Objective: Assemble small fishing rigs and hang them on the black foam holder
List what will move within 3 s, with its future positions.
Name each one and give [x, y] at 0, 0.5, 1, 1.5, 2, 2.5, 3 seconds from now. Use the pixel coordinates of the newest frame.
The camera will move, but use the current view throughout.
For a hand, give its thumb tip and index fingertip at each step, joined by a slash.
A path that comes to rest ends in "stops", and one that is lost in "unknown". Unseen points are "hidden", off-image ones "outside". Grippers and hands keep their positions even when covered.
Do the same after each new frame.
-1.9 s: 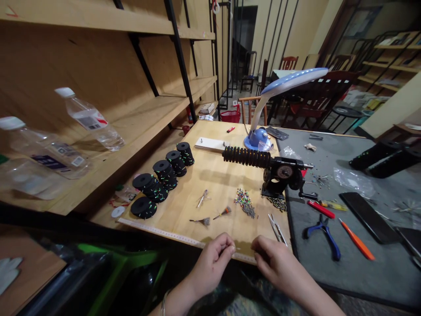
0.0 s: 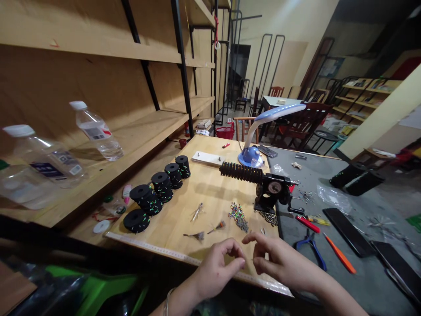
left hand: [243, 260]/[245, 262] [247, 263]/[246, 264] [248, 264]/[246, 270] [250, 266]/[250, 267] [249, 263]/[247, 272] [252, 260]/[249, 268] [249, 258]/[247, 266]
right hand: [259, 261]/[244, 247] [256, 252]/[254, 259] [257, 259]/[261, 271] [258, 251]/[260, 262] [259, 253]/[261, 263] [261, 259]/[258, 267] [259, 260]/[253, 258]

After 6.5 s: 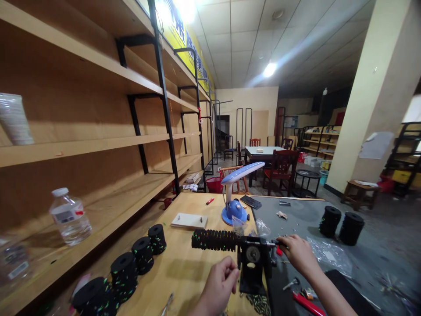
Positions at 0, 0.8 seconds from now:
left hand: [241, 269]/[236, 276] [240, 260]/[237, 271]

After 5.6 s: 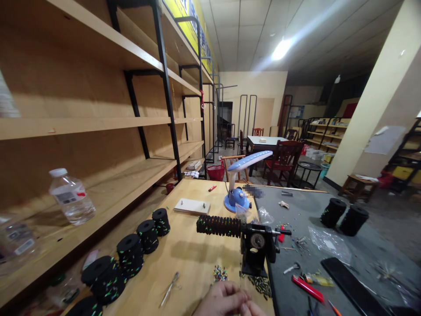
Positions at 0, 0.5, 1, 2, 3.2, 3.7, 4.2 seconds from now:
thin fishing line rig: hidden hidden hidden [243, 235] [240, 243] hidden hidden
black hand-crank winder: [257, 248] [257, 248] [257, 248] [253, 241] [253, 241] [253, 241] [257, 246]

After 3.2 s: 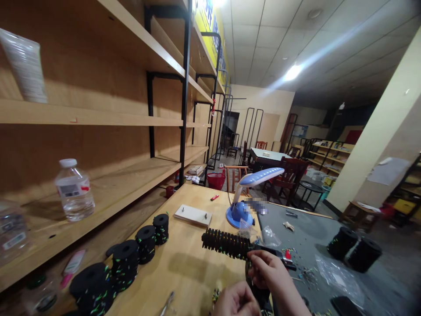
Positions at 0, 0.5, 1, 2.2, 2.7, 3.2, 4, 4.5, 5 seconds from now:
black hand-crank winder: [266, 265] [266, 265] [266, 273] [268, 275] [268, 276] [269, 277] [270, 267] stops
right hand: [247, 254]/[247, 256] [304, 266]/[299, 259] [296, 272]/[286, 264] [305, 312]/[290, 305] unknown

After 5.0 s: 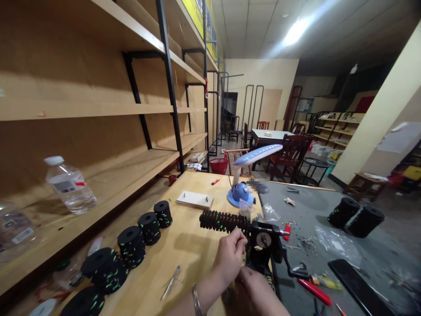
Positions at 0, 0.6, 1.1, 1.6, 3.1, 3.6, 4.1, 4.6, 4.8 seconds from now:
thin fishing line rig: [246, 241] [246, 237] [246, 237] [246, 236] [242, 237] [246, 235] [247, 230] stops
right hand: [240, 277]/[239, 284] [251, 238]/[248, 239] [251, 238]/[248, 238] [250, 238]/[247, 237] [248, 236]/[247, 227] [250, 231]/[246, 221] [248, 219]/[243, 217] [249, 219]/[243, 219] [249, 222]/[244, 224]

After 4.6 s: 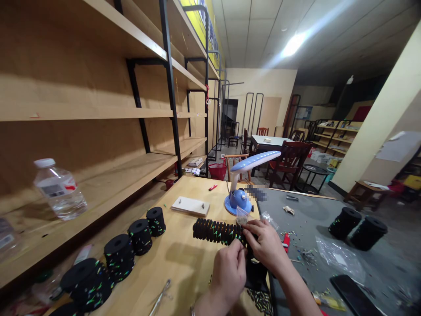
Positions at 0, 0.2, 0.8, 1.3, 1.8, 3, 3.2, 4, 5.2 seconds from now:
thin fishing line rig: [243, 240] [243, 242] [239, 243] [239, 244] [246, 250] [235, 258] [236, 259] [232, 263] [230, 301]
left hand: [241, 250]/[244, 260] [239, 249]/[240, 262] [236, 248]/[239, 259] [235, 247]/[238, 259] [223, 291]/[227, 300] [235, 248]/[234, 253] [234, 248]/[235, 254] [227, 261]/[224, 269] [221, 286]/[215, 296]
right hand: [245, 229]/[239, 229] [246, 232]/[240, 234] [245, 242]/[238, 225] [244, 239]/[238, 226] [250, 249]/[247, 246] [236, 267]/[235, 266] [238, 269]/[236, 269] [234, 269]/[236, 261] unknown

